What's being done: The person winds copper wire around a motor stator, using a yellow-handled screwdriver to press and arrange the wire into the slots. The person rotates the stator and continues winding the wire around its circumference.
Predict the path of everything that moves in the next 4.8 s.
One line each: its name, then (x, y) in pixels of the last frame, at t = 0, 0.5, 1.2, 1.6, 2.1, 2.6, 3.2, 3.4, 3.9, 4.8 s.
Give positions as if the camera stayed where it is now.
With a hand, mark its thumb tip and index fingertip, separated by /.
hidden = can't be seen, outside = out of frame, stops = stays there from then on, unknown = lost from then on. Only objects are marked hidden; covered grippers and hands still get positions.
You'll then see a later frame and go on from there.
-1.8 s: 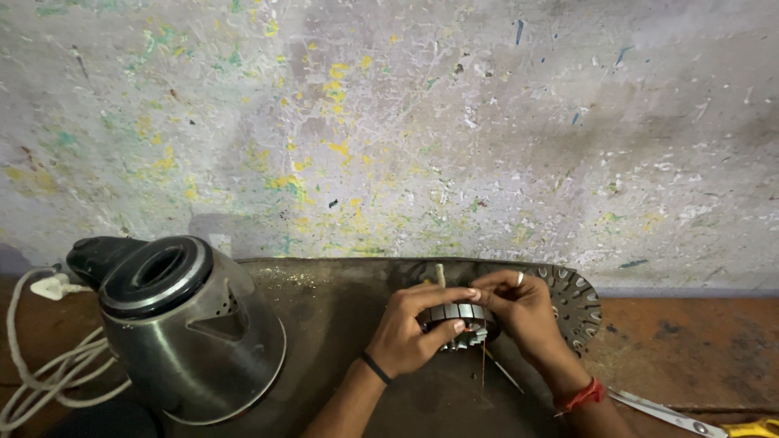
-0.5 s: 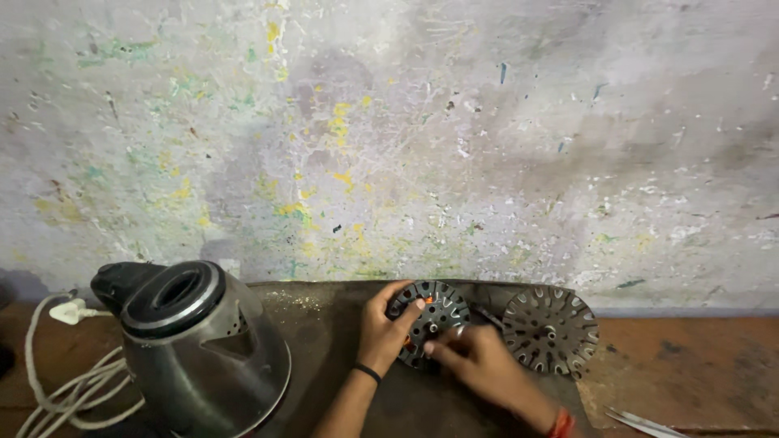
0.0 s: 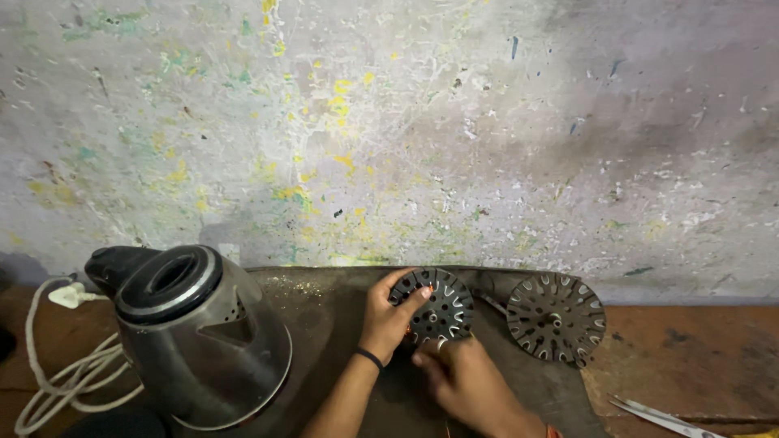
motor stator with copper windings: (432, 311) (433, 312) (434, 314) (447, 324) (459, 330) (460, 329) (445, 322) (442, 314) (437, 311) (427, 313)
thin copper wire: (446, 426) hidden hidden (483, 373) (486, 371) (477, 381) (468, 382) (465, 387) (448, 373) (422, 351)
left hand: (428, 292)/(422, 274) (436, 299)/(426, 279) (440, 304)/(431, 282) (450, 320)/(448, 298) (468, 336)/(466, 288) (457, 330)/(463, 309) (435, 302)/(441, 298) (427, 295)/(433, 297) (429, 289)/(426, 277) (408, 288)/(413, 282)
right hand: (421, 361)/(420, 358) (395, 402)/(396, 399) (465, 309)/(456, 312) (475, 301)/(469, 299) (481, 295)/(472, 298) (480, 291)/(476, 306) (474, 294)/(480, 293) (454, 319)/(461, 320) (438, 354)/(439, 354) (484, 341)/(505, 344)

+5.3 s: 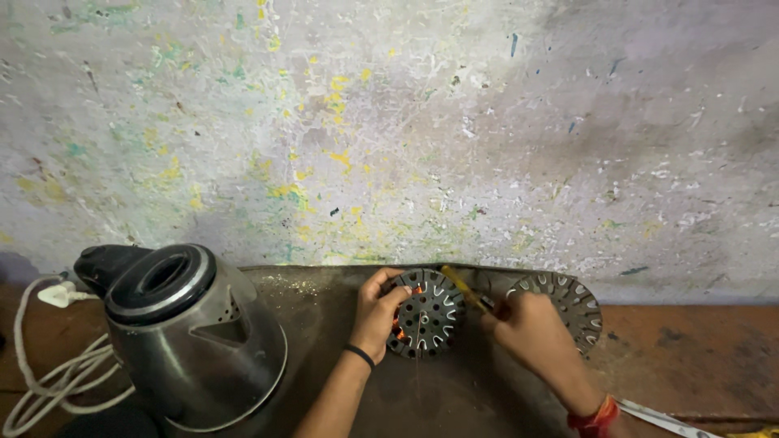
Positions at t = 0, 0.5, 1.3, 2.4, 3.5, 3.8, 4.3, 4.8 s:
motor stator with copper windings: (424, 313) (427, 315) (437, 322) (432, 309) (439, 316) (452, 321) (459, 322) (466, 326)
yellow-handled screwdriver: (472, 296) (507, 241) (530, 292) (462, 279) (485, 342) (493, 364) stops
thin copper wire: (419, 343) (417, 350) (424, 371) hidden hidden (482, 334) (479, 348) (485, 346)
left hand: (408, 288)/(411, 281) (410, 292)/(411, 282) (425, 304)/(435, 294) (425, 314)/(435, 304) (425, 320)/(438, 309) (460, 326)/(452, 318) (471, 328)/(460, 321) (463, 322)/(467, 307)
right hand: (487, 317)/(497, 312) (505, 288)/(499, 281) (474, 302)/(480, 292) (482, 313)/(493, 310) (464, 320)/(458, 302) (477, 306)/(470, 285) (472, 302)/(470, 290) (476, 301)/(473, 292)

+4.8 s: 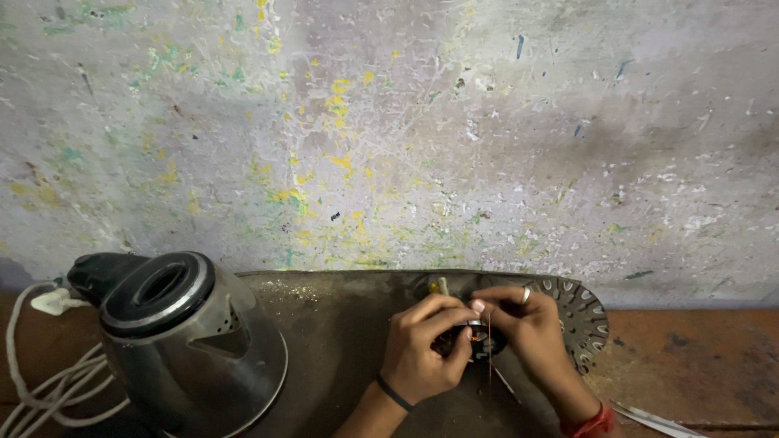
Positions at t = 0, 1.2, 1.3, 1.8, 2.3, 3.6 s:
motor stator with copper windings: (470, 335) (466, 338) (465, 338) (452, 333) (428, 317) (428, 314)
thin copper wire: (489, 353) (480, 377) (480, 382) (468, 383) (433, 344) (435, 424)
left hand: (467, 330)/(471, 314) (459, 335)/(460, 318) (454, 337)/(455, 320) (439, 322)/(444, 306) (412, 291)/(415, 280) (415, 284)/(413, 283)
right hand: (480, 307)/(476, 298) (480, 310)/(480, 302) (482, 309)/(481, 302) (497, 288)/(499, 284) (445, 327)/(449, 328) (482, 367)/(497, 351)

